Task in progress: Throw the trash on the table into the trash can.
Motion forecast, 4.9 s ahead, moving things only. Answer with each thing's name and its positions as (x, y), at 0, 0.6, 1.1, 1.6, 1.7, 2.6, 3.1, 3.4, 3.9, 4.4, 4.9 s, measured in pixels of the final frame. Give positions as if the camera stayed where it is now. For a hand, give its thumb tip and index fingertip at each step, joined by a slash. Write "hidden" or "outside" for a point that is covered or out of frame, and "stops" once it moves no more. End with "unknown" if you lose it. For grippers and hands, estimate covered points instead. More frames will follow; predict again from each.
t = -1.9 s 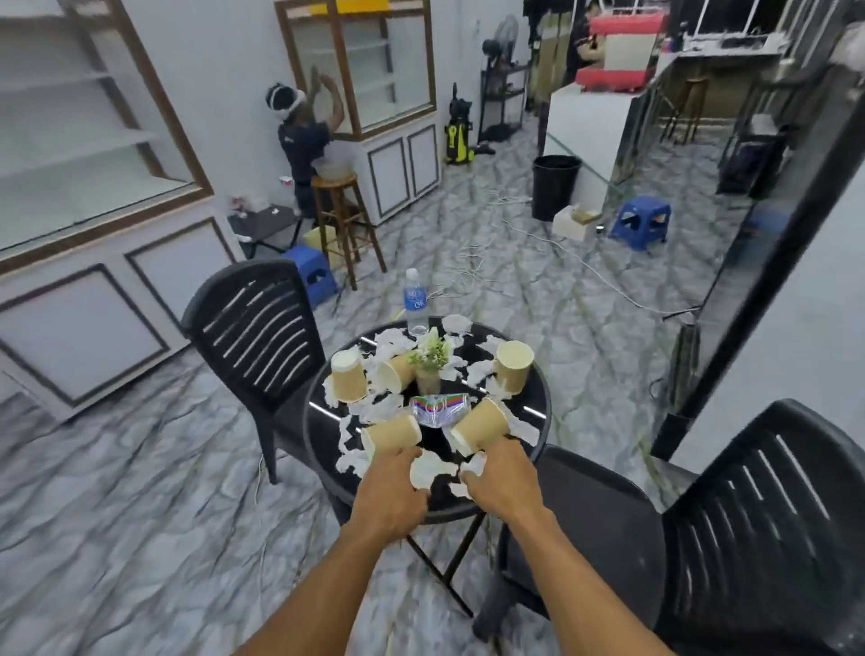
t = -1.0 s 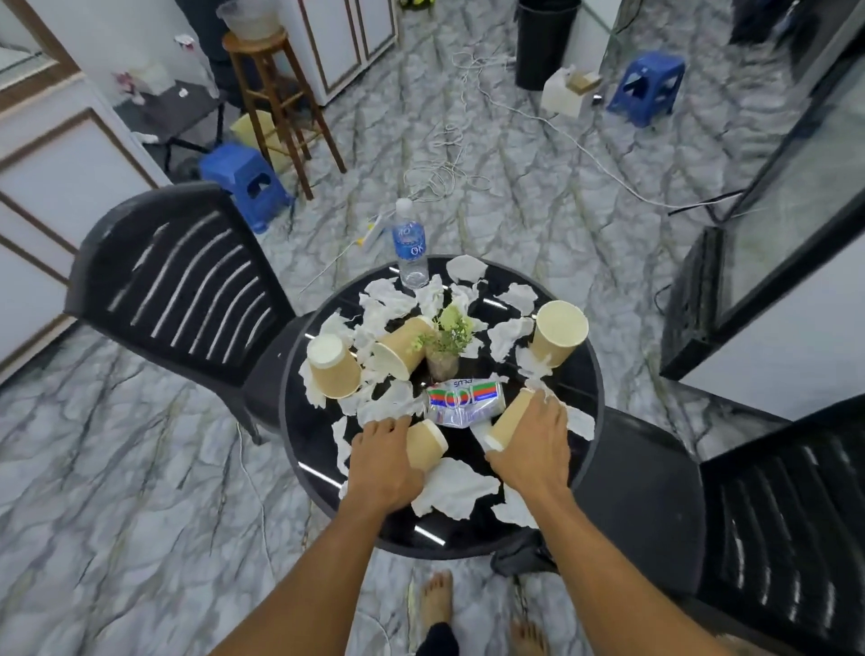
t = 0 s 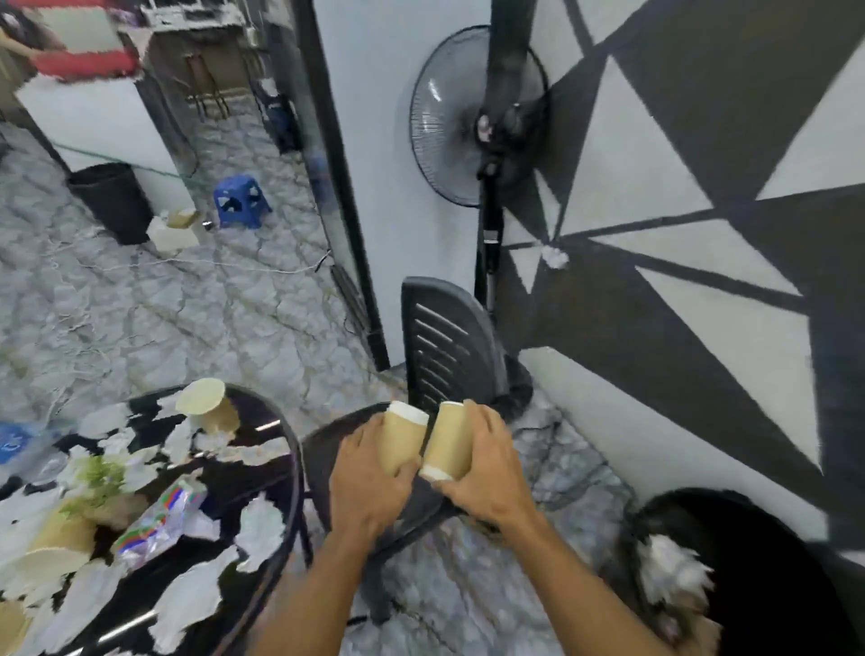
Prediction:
brown paper cup: (400, 438) (756, 535) (816, 552) outside outside hidden hidden hidden hidden hidden hidden
brown paper cup: (447, 441) (797, 574) outside outside outside hidden hidden hidden hidden hidden hidden
brown paper cup: (57, 544) (57, 544) (57, 544) (57, 544) (57, 544) (57, 544) (57, 544) (57, 544) (57, 544) (86, 493) (93, 511)
brown paper cup: (208, 407) (208, 407) (208, 407) (208, 407) (208, 407) (208, 407) (208, 407) (208, 407) (208, 407) (200, 403) (192, 398)
left hand: (416, 459)/(390, 427) (732, 569)/(721, 508) (783, 583)/(784, 533) (798, 596)/(795, 562) (804, 592)/(803, 566) (633, 500)/(618, 464) (368, 560)/(345, 520) (251, 585)/(227, 555) (149, 500)/(126, 483) (66, 492)/(42, 473) (62, 526)/(53, 508)
right hand: (430, 471)/(460, 404) (736, 578)/(798, 547) (809, 623)/outside outside outside (680, 516)/(668, 501) (403, 542)/(395, 501) (295, 544)/(275, 515) (187, 450)/(173, 416) (166, 424)/(168, 388) (170, 416)/(180, 382)

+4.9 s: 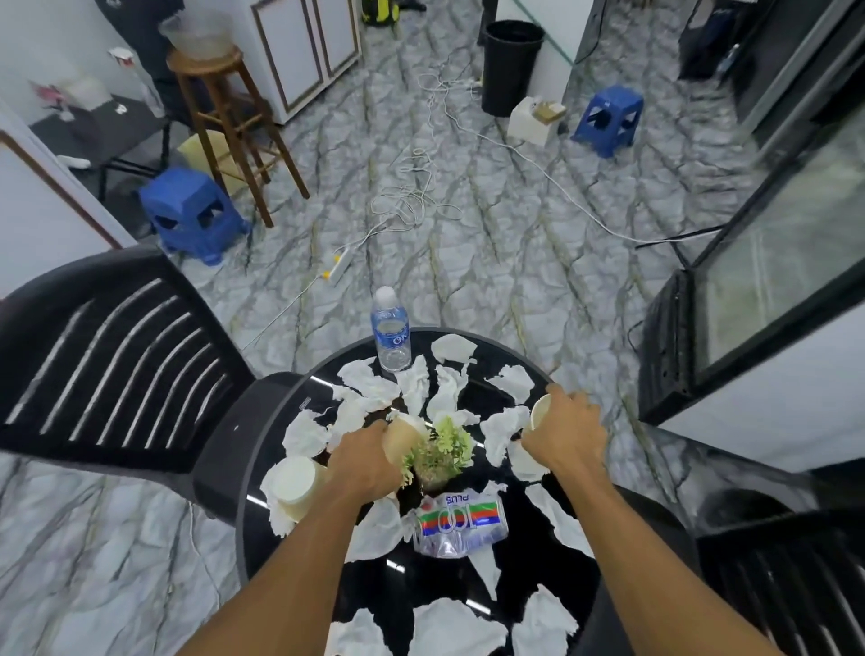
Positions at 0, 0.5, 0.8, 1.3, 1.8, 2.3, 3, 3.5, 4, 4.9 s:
brown paper cup: (401, 438) (371, 381) (556, 400) outside outside outside outside outside outside hidden
brown paper cup: (543, 413) (541, 385) (714, 459) outside hidden hidden outside outside hidden hidden
left hand: (394, 471)/(390, 432) (393, 432)/(362, 383) (639, 507)/(590, 419) outside unknown
right hand: (526, 433)/(551, 395) (530, 408)/(581, 374) (729, 505)/(779, 485) outside unknown

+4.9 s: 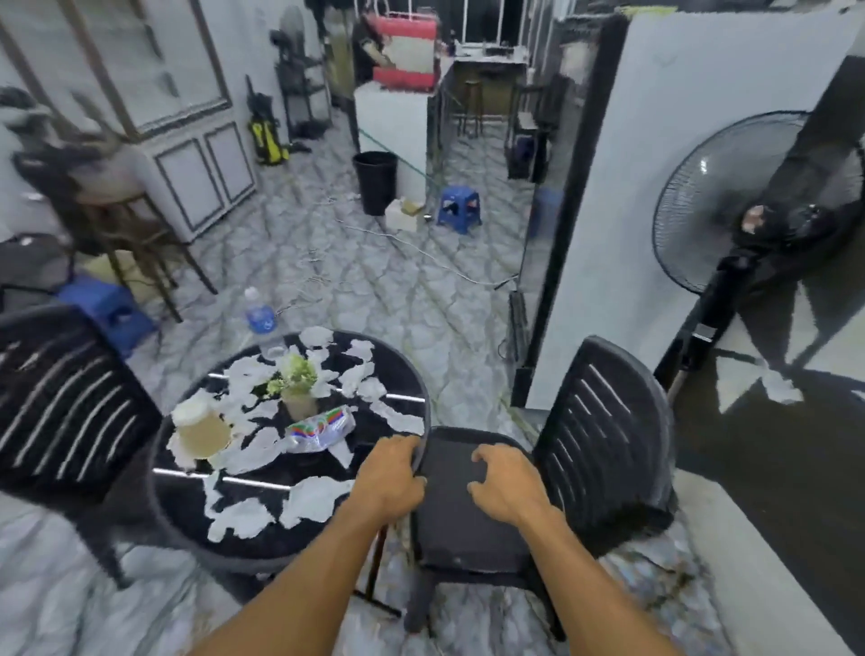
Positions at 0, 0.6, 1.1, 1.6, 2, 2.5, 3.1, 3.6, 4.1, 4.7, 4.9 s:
brown paper cup: (200, 426) (200, 426) (199, 419) (196, 418) (188, 414) (326, 383) outside outside outside outside outside
crushed 100 Plus can: (320, 430) (320, 430) (306, 424) (301, 434) (306, 429) (404, 415) outside outside outside outside outside
left hand: (422, 479)/(420, 452) (259, 444)/(241, 422) (219, 422)/(183, 397) (207, 410)/(187, 399) (199, 407)/(159, 386) (328, 389)/(306, 358) outside/(722, 648) outside outside outside outside
right hand: (471, 480)/(473, 455) (291, 435)/(286, 422) (293, 449)/(289, 424) (298, 444)/(305, 413) (306, 442)/(313, 406) (377, 429)/(416, 403) outside outside outside outside outside

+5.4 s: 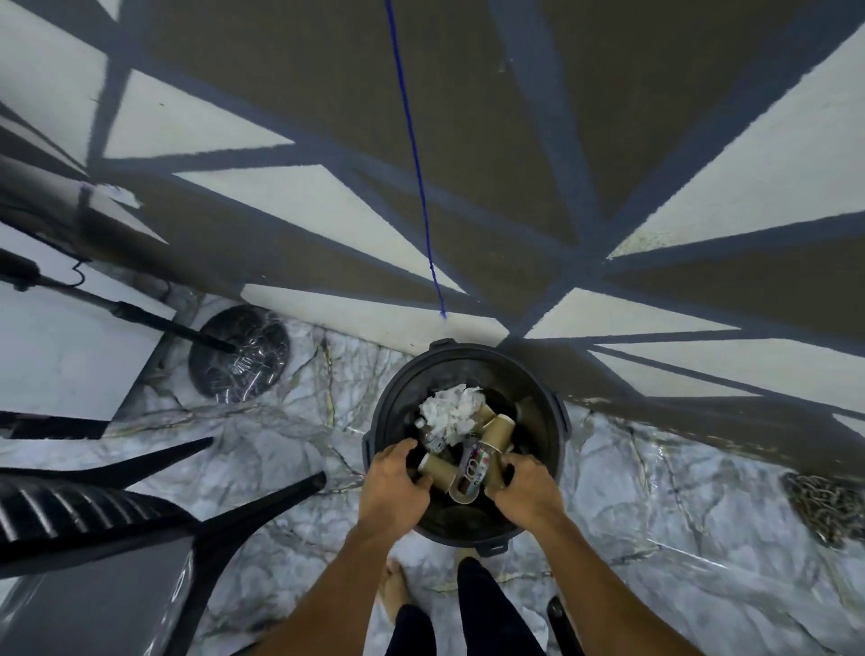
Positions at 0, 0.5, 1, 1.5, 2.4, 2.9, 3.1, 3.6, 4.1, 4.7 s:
plastic water bottle with blue label: outside outside outside outside outside outside outside outside (260, 441) (439, 419)
left hand: (426, 477)/(415, 440) (276, 561)/(266, 522) outside outside outside outside outside outside (83, 655)/(41, 579) (406, 465)/(398, 422)
right hand: (486, 490)/(496, 469) (324, 544)/(324, 525) outside outside outside outside outside outside (154, 655)/(180, 603) (446, 495)/(460, 475)

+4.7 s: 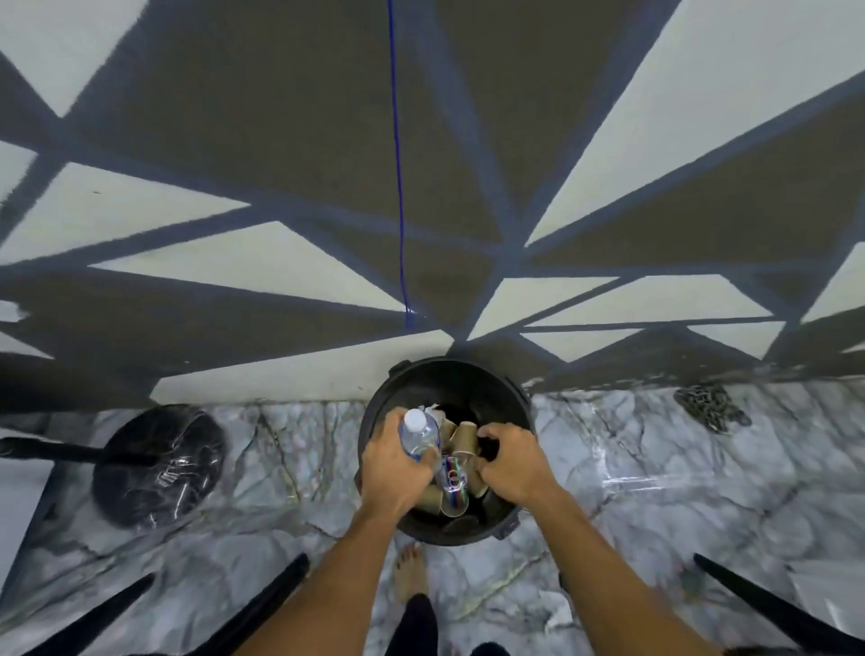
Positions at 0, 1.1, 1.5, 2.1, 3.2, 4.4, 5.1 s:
plastic water bottle with blue label: (419, 436) (436, 473) (436, 473) hidden hidden hidden hidden
left hand: (434, 452)/(415, 419) (422, 416)/(400, 392) (319, 523)/(285, 500) outside outside unknown
right hand: (478, 462)/(479, 444) (461, 398)/(454, 383) (363, 481)/(354, 461) outside outside outside outside

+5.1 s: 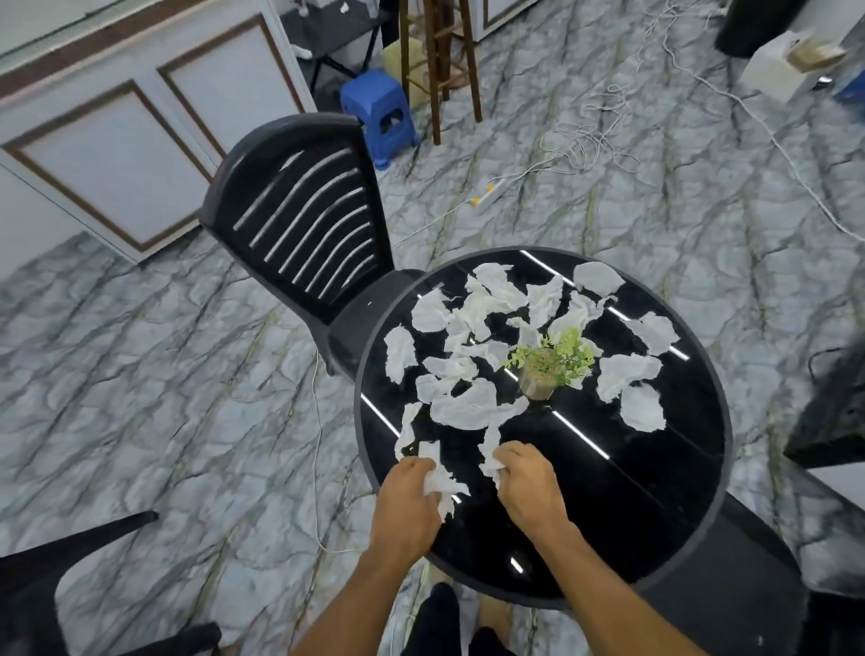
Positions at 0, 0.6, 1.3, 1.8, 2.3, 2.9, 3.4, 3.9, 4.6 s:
bunch of white tissue scraps: (441, 483) (439, 462) (429, 436) (456, 402) (412, 358) (413, 387) (471, 418) outside hidden
bunch of white tissue scraps: (491, 456) (483, 472) (470, 414) (486, 430) (460, 377) (460, 375) (510, 449) outside hidden
left hand: (435, 490)/(434, 462) (429, 471)/(442, 454) (416, 437)/(424, 442) (445, 402)/(454, 394) (406, 365)/(409, 337) (394, 402)/(407, 398) (465, 430)/(455, 432) outside outside
right hand: (510, 482)/(493, 469) (486, 503)/(485, 467) (480, 436)/(473, 443) (496, 459)/(490, 456) (465, 410)/(462, 388) (468, 399)/(460, 401) (506, 457)/(515, 445) outside outside

